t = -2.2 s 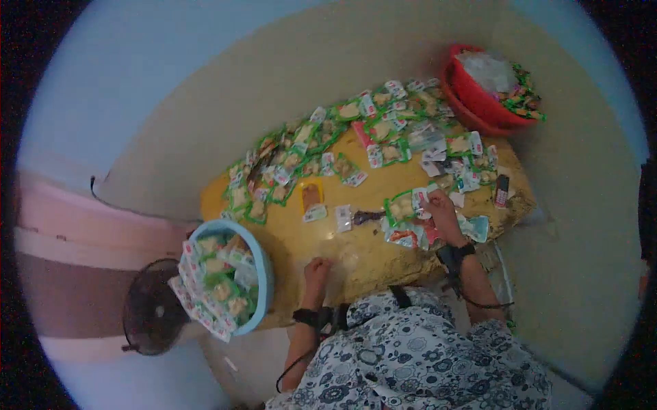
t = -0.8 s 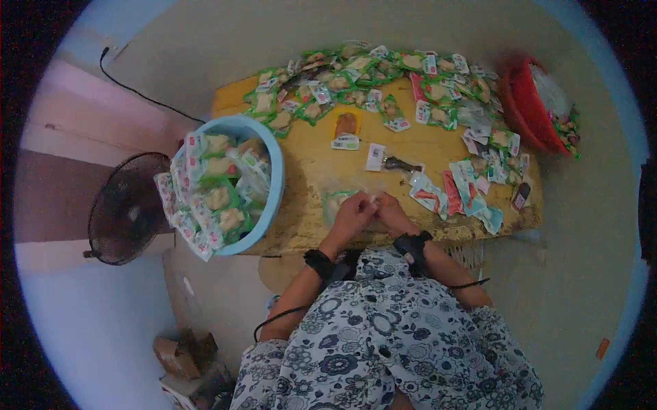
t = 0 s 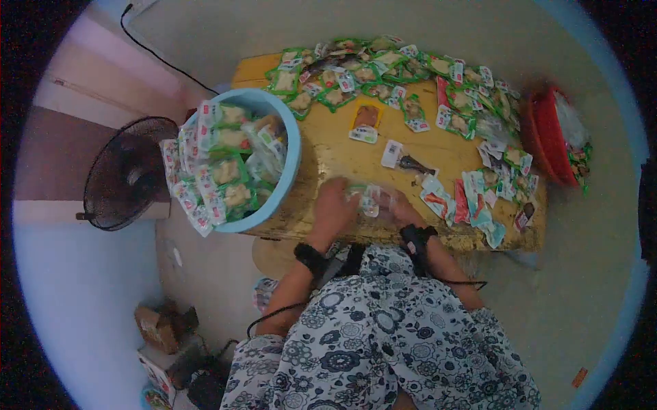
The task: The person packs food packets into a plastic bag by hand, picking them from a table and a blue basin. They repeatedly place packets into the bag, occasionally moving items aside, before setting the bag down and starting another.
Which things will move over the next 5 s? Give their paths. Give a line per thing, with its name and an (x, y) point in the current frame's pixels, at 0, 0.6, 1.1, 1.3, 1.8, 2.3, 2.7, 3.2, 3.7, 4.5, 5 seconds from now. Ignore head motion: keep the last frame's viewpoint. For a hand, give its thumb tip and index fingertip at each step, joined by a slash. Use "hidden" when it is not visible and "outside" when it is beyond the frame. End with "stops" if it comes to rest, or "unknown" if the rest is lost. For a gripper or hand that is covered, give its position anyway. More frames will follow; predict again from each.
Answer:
clear plastic bag: (357, 199) (348, 202) (346, 204) (352, 199) (356, 198) (354, 195) (354, 189) (352, 188) (349, 191) (346, 189) (350, 183)
green snack packet: (361, 200) (344, 205) (343, 208) (350, 203) (355, 199) (340, 200) stops
green snack packet: (414, 113) (414, 113) (414, 113) (414, 113) (414, 113) (411, 112) (411, 109) (415, 182) (393, 202) (351, 180) (352, 173)
left hand: (356, 196)/(346, 180) (327, 205)/(320, 180) (330, 198)/(312, 178) (340, 191)/(325, 172) (339, 184)/(324, 163) (330, 196)/(316, 169) (326, 207)/(314, 174) (383, 200)/(368, 194) (371, 202)/(362, 202) (384, 207)/(380, 198) (374, 207)/(371, 195)
right hand: (375, 192)/(371, 192) (360, 204)/(358, 196) (354, 205)/(353, 191) (360, 197)/(358, 190) (378, 191)/(379, 192) (411, 128)/(416, 109) (408, 119)/(416, 102) (421, 180)/(423, 176) (398, 208)/(400, 194) (367, 184)/(365, 176) (368, 178)/(367, 168)

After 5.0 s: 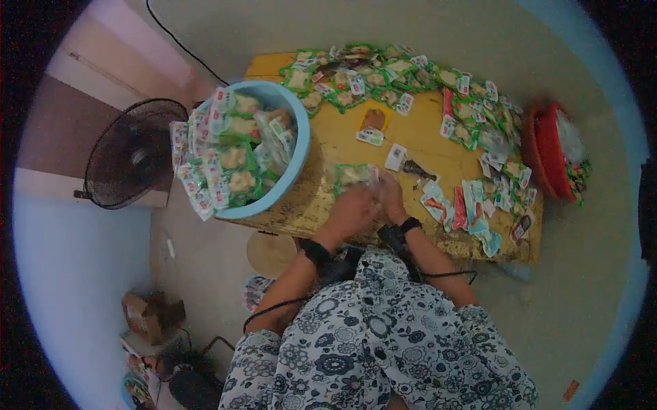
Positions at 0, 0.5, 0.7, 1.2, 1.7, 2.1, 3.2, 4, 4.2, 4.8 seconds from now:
clear plastic bag: (354, 184) (361, 190) (361, 191) (353, 191) (334, 199) (372, 205) (373, 194) (370, 195) (373, 194) (369, 190)
green snack packet: (349, 198) (352, 198) (352, 199) (342, 198) (352, 209) (359, 216) hidden hidden hidden (332, 199)
green snack packet: (356, 175) (353, 177) (354, 178) (343, 181) (353, 187) (361, 191) (345, 176) stops
green snack packet: (460, 131) (460, 131) (460, 131) (460, 131) (460, 131) (460, 131) (460, 131) (452, 148) (450, 156) (426, 183)
left hand: (378, 208)/(375, 196) (340, 209)/(330, 190) (338, 211)/(328, 185) (331, 209)/(324, 187) (319, 205)/(314, 192) (337, 206)/(335, 192) (358, 204)/(365, 185) (357, 218)/(366, 198) (360, 216)/(369, 197) (407, 196)/(407, 187)
right hand: (373, 182)/(372, 172) (396, 183)/(394, 179) (390, 192)/(401, 179) (365, 184)/(375, 184) (349, 185)/(352, 188) (415, 205)/(418, 205) (432, 172)/(436, 168) (452, 161)/(451, 151) (453, 161)/(455, 152) (443, 179)/(430, 175)

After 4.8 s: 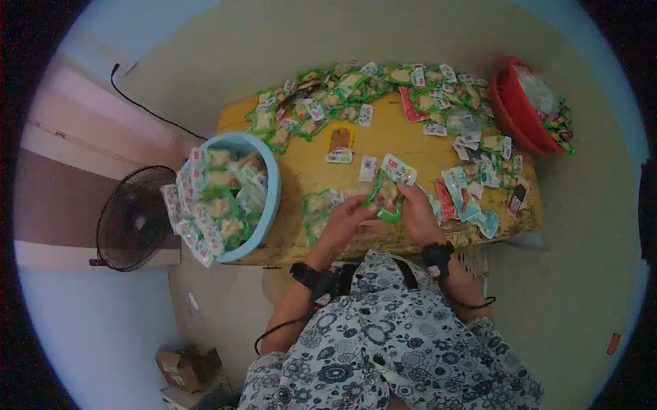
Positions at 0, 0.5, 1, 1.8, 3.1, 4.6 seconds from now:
clear plastic bag: (337, 211) (338, 215) (344, 212) (340, 212) (332, 213) (350, 211)
green snack packet: (390, 189) (392, 206) (408, 202) (401, 198) (339, 213) hidden
left hand: (372, 207)/(374, 198) (346, 222)/(351, 207) (352, 221)/(349, 207) (371, 224)/(358, 214) (364, 214)/(357, 214) (360, 217)/(357, 220)
right hand: (404, 180)/(392, 180) (402, 200)/(384, 203) (422, 207)/(432, 188) (413, 201)/(415, 194) (361, 208)/(358, 206) (455, 167)/(452, 167)

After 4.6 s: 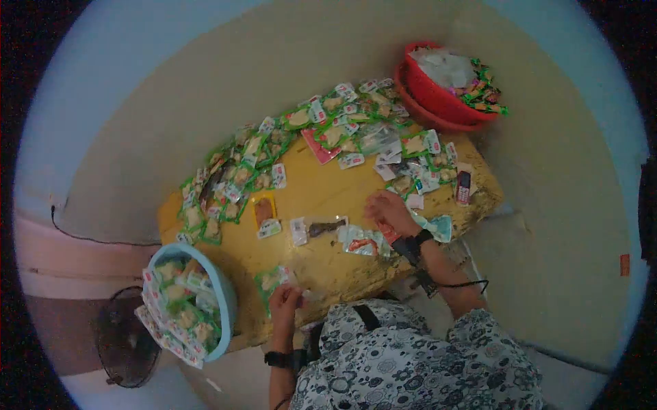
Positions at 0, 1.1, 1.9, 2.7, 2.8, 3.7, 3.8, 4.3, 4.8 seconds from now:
clear plastic bag: (286, 288) (290, 288) (280, 292) (280, 292) (282, 293) (289, 284) (289, 281) (292, 282) (297, 279)
green snack packet: (442, 158) (443, 160) (336, 275) (318, 284) (308, 292) (281, 281) (275, 280) (269, 287) (274, 283)
left hand: (298, 289)/(297, 291) (300, 292)/(299, 293) (296, 291)/(296, 293) (305, 295)/(301, 294) (303, 295)/(299, 293) (308, 295)/(307, 290) (296, 294)/(293, 287) (283, 291)/(270, 278) (286, 286)/(270, 274)
right hand: (375, 201)/(373, 201) (454, 163)/(456, 159) (350, 271)/(350, 262) (333, 276)/(335, 263) (321, 283)/(324, 272) (293, 270)/(297, 270) (291, 268)/(296, 267) (293, 270)/(287, 267) (302, 284)/(296, 276)

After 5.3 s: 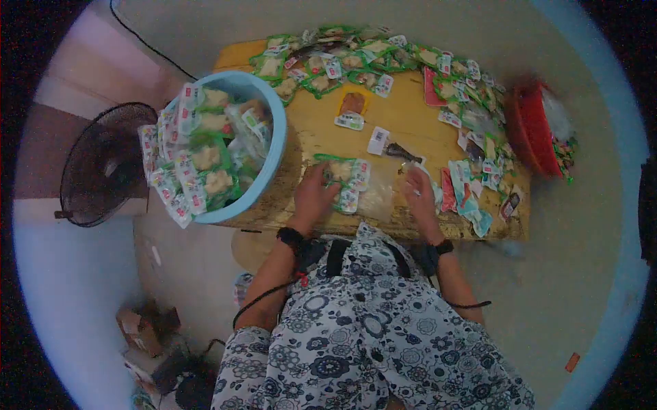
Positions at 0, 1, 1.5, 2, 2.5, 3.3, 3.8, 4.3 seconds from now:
clear plastic bag: (357, 186) (330, 175) (340, 173) (347, 171) (341, 181) (349, 195) (351, 180) (351, 179)
left hand: (337, 187)/(327, 165) (332, 190)/(295, 150) (343, 189)/(329, 154) (347, 185)/(333, 157) (334, 184)/(332, 170) (335, 194)/(334, 185) (328, 179)/(325, 176) (316, 171)/(317, 168)
right hand: (402, 185)/(412, 172) (349, 169)/(352, 163) (361, 174)/(361, 167) (369, 165)/(370, 155) (351, 206)/(366, 155) (362, 202)/(362, 179) (384, 173)/(378, 168) (396, 168)/(390, 165)

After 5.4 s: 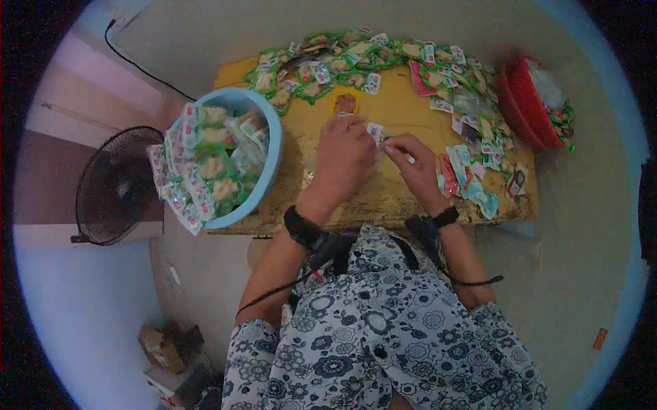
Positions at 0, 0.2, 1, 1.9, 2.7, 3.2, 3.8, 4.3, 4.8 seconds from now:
clear plastic bag: (370, 160) (363, 162) (353, 163) (353, 161) (352, 166) (355, 172) (358, 183) (354, 187) (348, 175)
left hand: (372, 155)/(371, 144) (352, 157)/(351, 148) (319, 160)/(322, 154) (351, 179)/(337, 158) (352, 194)/(351, 176) (351, 198)/(342, 170) (345, 201)/(340, 173) (339, 199)/(336, 180) (335, 186)/(318, 166)
right hand: (389, 151)/(388, 147) (391, 150)/(390, 146) (395, 147)/(392, 143) (394, 147)/(393, 145) (384, 137)/(382, 141) (380, 159)/(381, 157) (378, 164)/(381, 159) (371, 194)/(365, 173) (371, 187)/(367, 170)

